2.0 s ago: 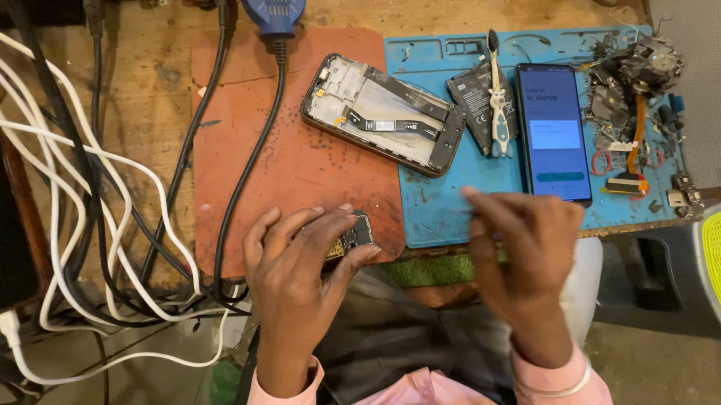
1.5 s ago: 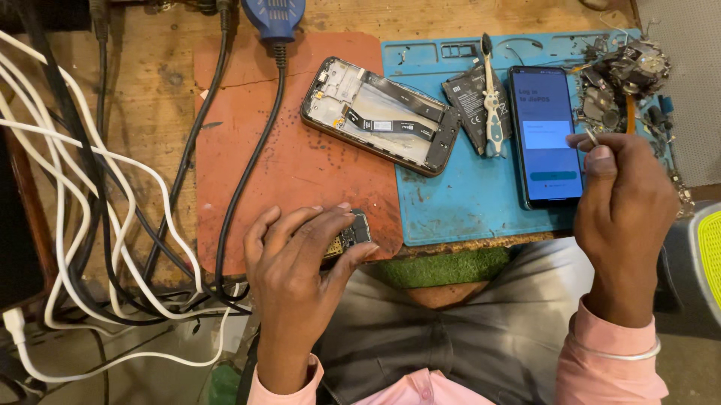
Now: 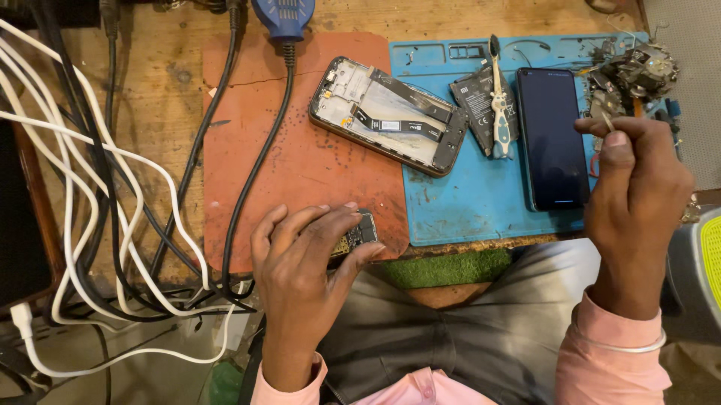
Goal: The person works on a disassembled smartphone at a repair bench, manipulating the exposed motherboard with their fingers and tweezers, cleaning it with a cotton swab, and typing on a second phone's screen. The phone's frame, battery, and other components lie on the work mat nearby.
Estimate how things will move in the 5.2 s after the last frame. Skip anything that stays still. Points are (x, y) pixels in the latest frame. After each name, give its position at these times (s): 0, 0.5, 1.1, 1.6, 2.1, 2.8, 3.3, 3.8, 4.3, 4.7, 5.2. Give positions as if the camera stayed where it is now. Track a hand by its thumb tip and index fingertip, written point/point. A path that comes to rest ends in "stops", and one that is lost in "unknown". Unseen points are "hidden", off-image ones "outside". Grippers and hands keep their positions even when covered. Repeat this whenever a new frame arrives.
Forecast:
metal tweezers: (612, 127) (465, 227) (448, 215) (442, 210) (444, 223) (525, 175) (586, 138) (632, 202) (597, 224) (613, 219) (609, 206)
right hand: (620, 130)/(605, 138) (439, 245)/(429, 220) (401, 243)/(396, 215) (401, 239)/(394, 211) (390, 240)/(390, 220) (453, 244)/(454, 227) (582, 130)/(584, 122) (612, 183)/(623, 178) (582, 200)/(588, 197) (603, 202)/(605, 194) (597, 190)/(601, 186)

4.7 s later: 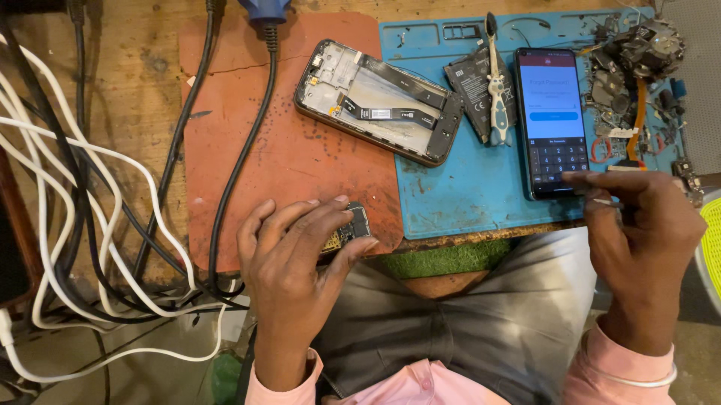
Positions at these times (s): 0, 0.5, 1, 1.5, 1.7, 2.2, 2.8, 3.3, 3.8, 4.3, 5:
metal tweezers: (614, 205) (610, 192) (620, 183) (609, 182) (598, 195) (627, 155) (547, 204) (431, 206) (627, 144) (539, 176) (438, 212)
right hand: (603, 188)/(606, 179) (598, 175)/(601, 171) (607, 166)/(610, 159) (595, 170)/(598, 162) (588, 177)/(590, 172) (610, 139)/(615, 138) (533, 192)/(525, 184) (404, 224)/(395, 196) (613, 135)/(632, 104) (584, 149)/(590, 130) (403, 233)/(392, 204)

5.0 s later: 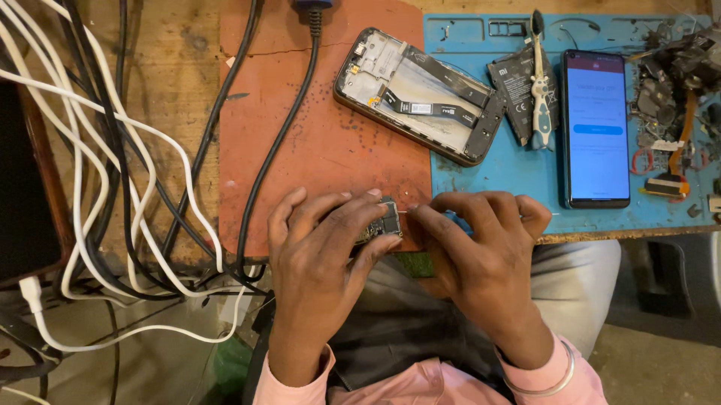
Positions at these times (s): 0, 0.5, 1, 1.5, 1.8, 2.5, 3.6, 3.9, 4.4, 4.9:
metal tweezers: (462, 214) (463, 216) (460, 222) (469, 220) (462, 231) (459, 230) (463, 225) (464, 217) (443, 185) (443, 185)
right hand: (424, 232)/(416, 202) (413, 231)/(413, 207) (415, 238)/(411, 211) (415, 240)/(413, 215) (417, 246)/(411, 218) (412, 244)/(406, 218) (410, 246)/(404, 225) (412, 234)/(405, 210) (597, 169)/(601, 124) (603, 156)/(597, 103)

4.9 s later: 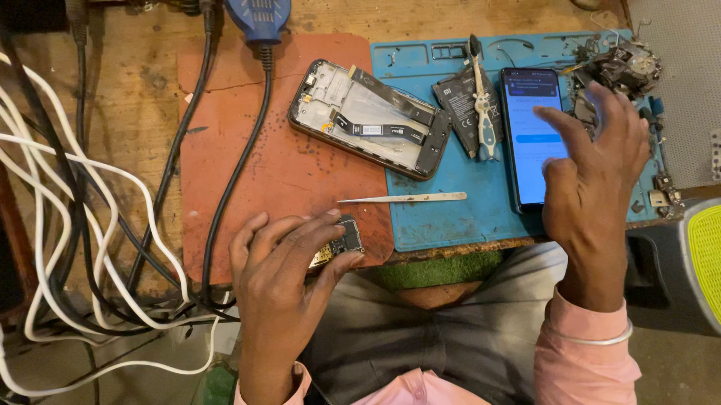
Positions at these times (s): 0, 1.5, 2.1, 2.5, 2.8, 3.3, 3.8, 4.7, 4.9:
right hand: (555, 159)/(545, 111) (594, 211)/(564, 166) (581, 204)/(557, 165) (564, 206)/(545, 166) (599, 214)/(568, 176) (569, 185)/(557, 139) (585, 193)/(581, 151) (552, 167)/(546, 124) (546, 158)/(536, 113)

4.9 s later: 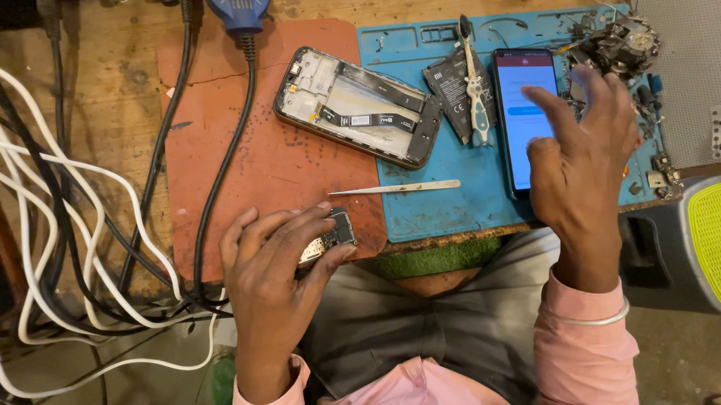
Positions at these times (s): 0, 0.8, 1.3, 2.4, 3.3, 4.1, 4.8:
metal tweezers: (399, 188) (399, 188) (399, 188) (399, 188) (399, 188) (383, 198) (369, 262)
left hand: (348, 250)/(325, 223) (344, 251)/(323, 226) (345, 251)/(322, 225) (344, 252)/(321, 226) (341, 252)/(320, 226) (341, 250)/(319, 225) (326, 272)/(318, 251)
right hand: (542, 142)/(532, 96) (546, 214)/(527, 172) (592, 205)/(579, 164) (560, 211)/(546, 168) (557, 203)/(544, 152) (386, 210)/(383, 191) (369, 277)/(374, 250)

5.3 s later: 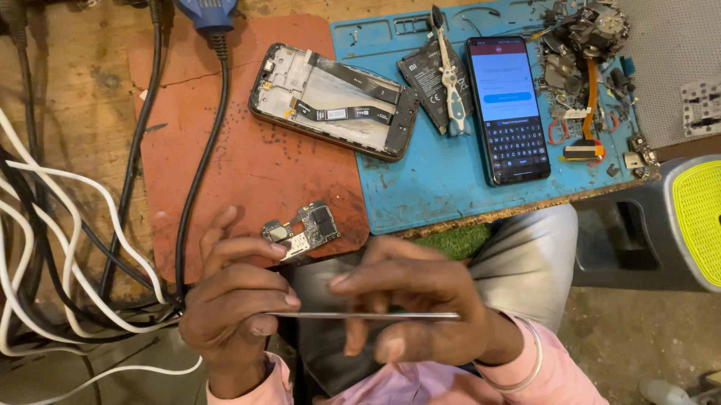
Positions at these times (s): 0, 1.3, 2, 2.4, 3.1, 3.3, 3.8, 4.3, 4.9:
metal tweezers: (363, 315) (571, 186) (569, 193) (563, 188) (558, 177) (557, 177) (551, 177) (555, 174) (575, 157)
left hand: (269, 326)/(290, 297) (320, 315)/(294, 256) (314, 316)/(291, 257) stops
right hand: (371, 345)/(334, 298) (539, 146)/(554, 161) (532, 156)/(553, 164) (527, 154)/(546, 160) (529, 133)/(542, 150) (529, 138)/(543, 152) (520, 140)/(534, 148) (528, 140)/(541, 144) (529, 157)/(560, 127)

